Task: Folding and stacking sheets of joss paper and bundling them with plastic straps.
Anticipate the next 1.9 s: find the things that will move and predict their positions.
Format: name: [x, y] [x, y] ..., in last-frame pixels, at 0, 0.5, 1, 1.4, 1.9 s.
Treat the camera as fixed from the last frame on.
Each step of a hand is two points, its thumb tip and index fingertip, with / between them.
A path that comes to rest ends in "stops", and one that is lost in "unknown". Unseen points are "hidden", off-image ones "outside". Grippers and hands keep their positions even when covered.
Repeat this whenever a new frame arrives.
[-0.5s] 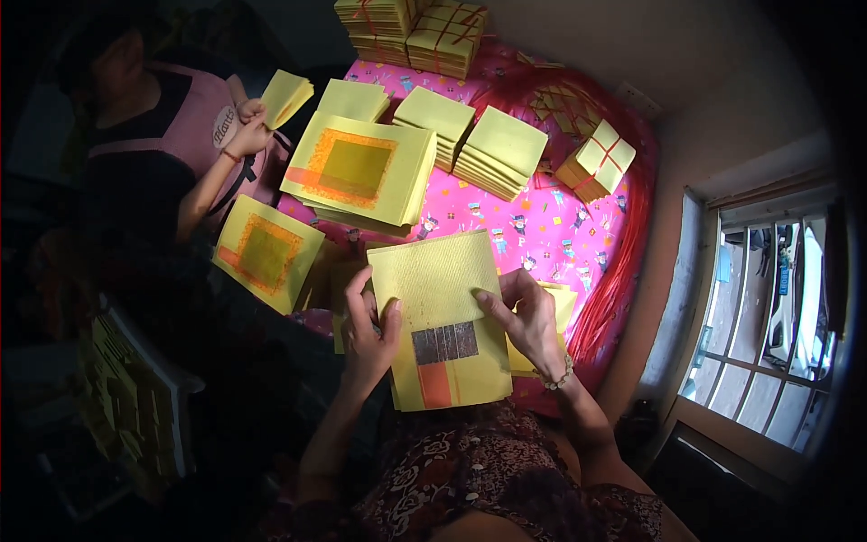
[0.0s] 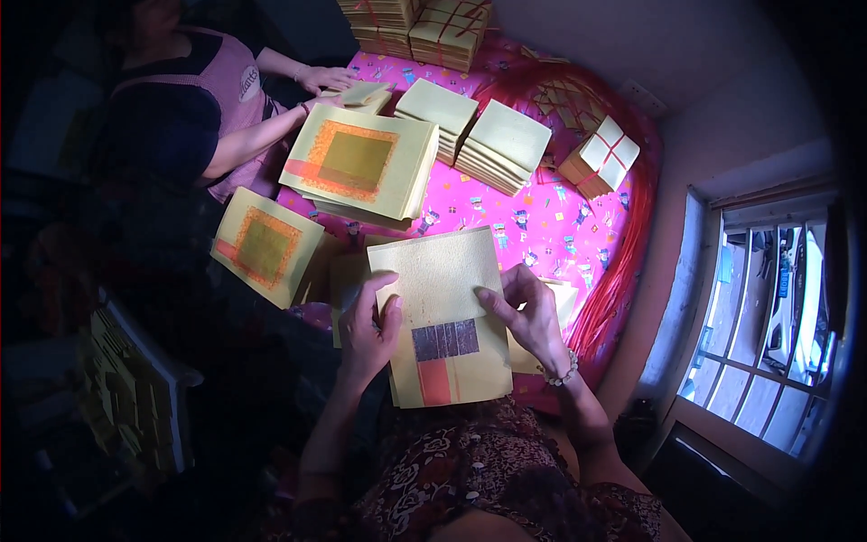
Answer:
left hand: [397, 301]/[392, 280] [396, 300]/[389, 293] [433, 301]/[410, 293] [435, 299]/[407, 285] [431, 298]/[400, 269]
right hand: [483, 295]/[502, 294] [479, 295]/[503, 284] [480, 294]/[489, 289] [463, 302]/[476, 292] [455, 295]/[465, 272]

